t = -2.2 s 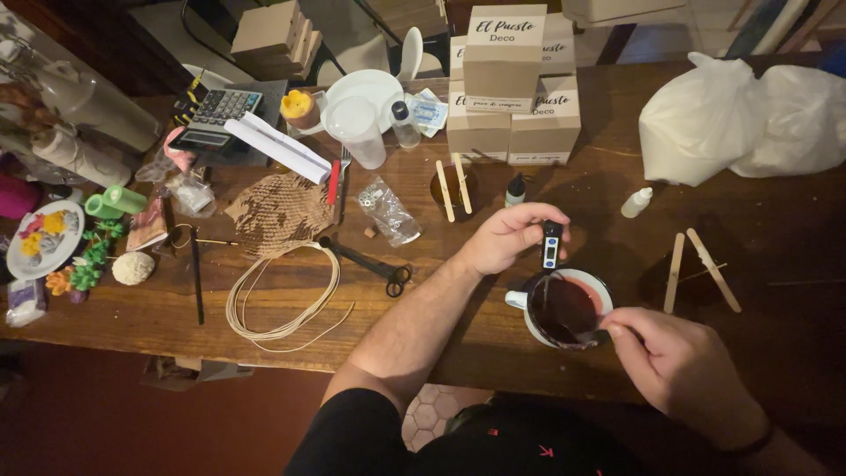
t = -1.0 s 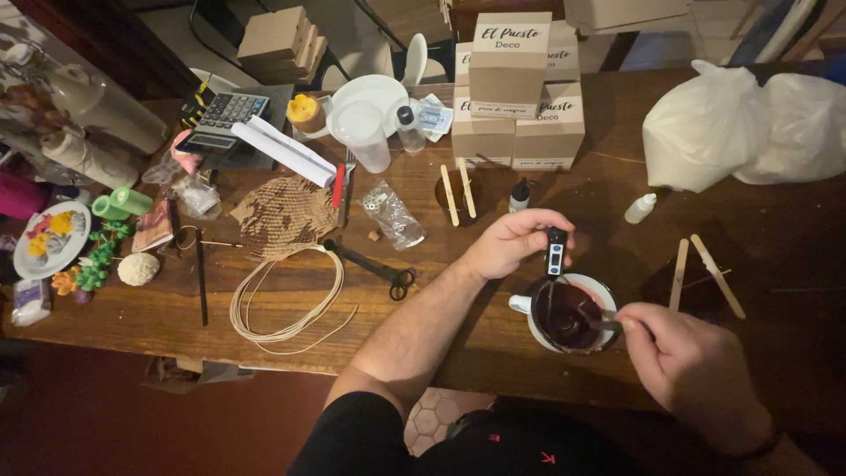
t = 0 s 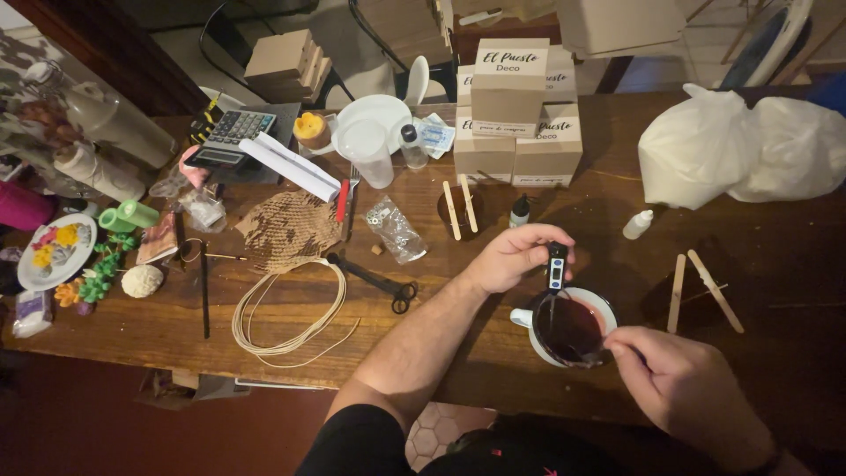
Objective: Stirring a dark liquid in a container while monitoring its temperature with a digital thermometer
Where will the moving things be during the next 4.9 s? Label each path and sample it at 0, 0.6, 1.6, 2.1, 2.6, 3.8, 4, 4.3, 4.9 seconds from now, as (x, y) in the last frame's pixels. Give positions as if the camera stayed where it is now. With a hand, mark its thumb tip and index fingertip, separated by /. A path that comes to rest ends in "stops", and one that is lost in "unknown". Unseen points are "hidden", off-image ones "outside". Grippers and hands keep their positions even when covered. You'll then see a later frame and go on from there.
metal stirring spoon: (603, 346) (609, 331) (607, 337) (604, 348) (613, 332) (610, 332) (612, 329) (601, 347) (612, 332)
right hand: (616, 350)/(608, 345) (628, 331)/(621, 328) (628, 334)/(620, 331) (621, 343)/(612, 337) (634, 332)/(624, 330) (630, 333)/(620, 328) (631, 329)/(624, 327) (616, 346)/(608, 338) (631, 331)/(622, 329)

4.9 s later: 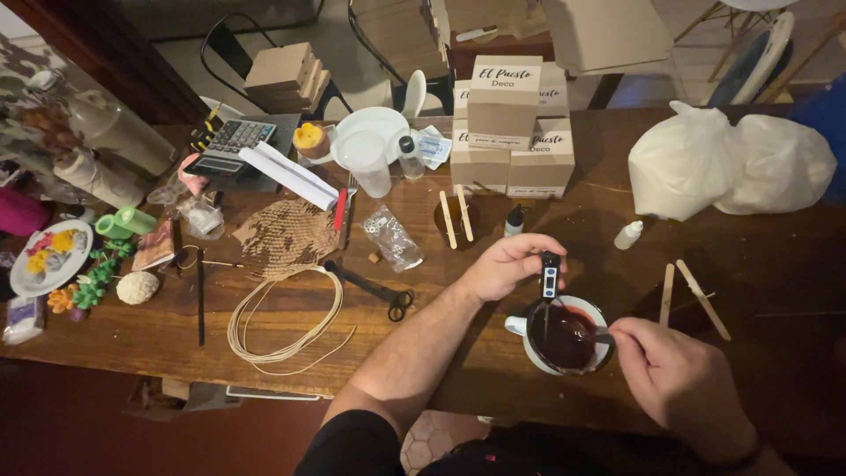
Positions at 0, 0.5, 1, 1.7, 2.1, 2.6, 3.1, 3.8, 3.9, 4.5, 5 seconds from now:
metal stirring spoon: (603, 337) (595, 342) (593, 349) (603, 332) (601, 332) (590, 345) (590, 326) (599, 340) (609, 326) (621, 344) (616, 352)
right hand: (621, 337)/(613, 334) (615, 341)/(606, 336) (610, 346)/(602, 337) (620, 326)/(611, 328) (616, 325)/(610, 330) (607, 335)/(598, 337) (607, 321)/(599, 322) (620, 327)/(612, 332) (630, 319)/(619, 321) (649, 331)/(635, 338) (658, 359)/(644, 358)

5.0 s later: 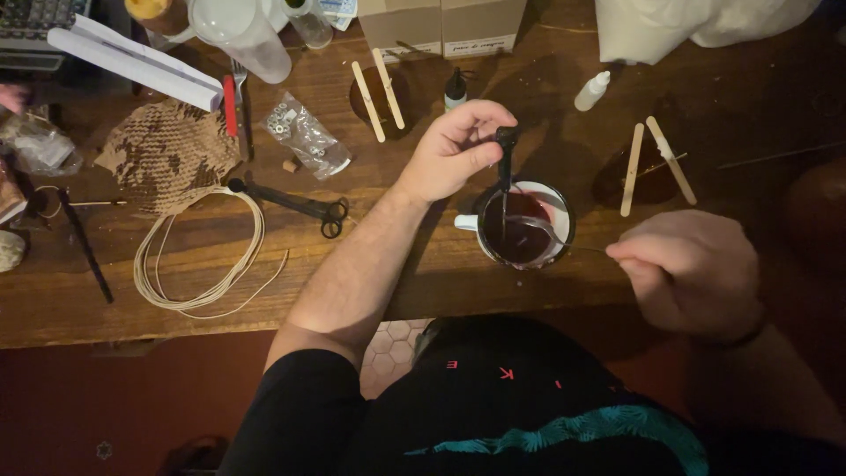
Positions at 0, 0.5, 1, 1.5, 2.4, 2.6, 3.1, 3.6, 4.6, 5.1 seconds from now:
metal stirring spoon: (582, 249) (562, 258) (571, 239) (572, 246) (561, 257) (564, 257) (570, 253) (571, 248) (554, 220) (544, 210)
right hand: (629, 253)/(614, 251) (596, 248)/(590, 257) (620, 250)/(606, 249) (620, 251)/(609, 253) (595, 256)/(586, 257) (599, 259)/(592, 258) (600, 257)/(592, 258) (600, 250)/(594, 251) (579, 212)/(575, 212) (563, 198)/(561, 196)

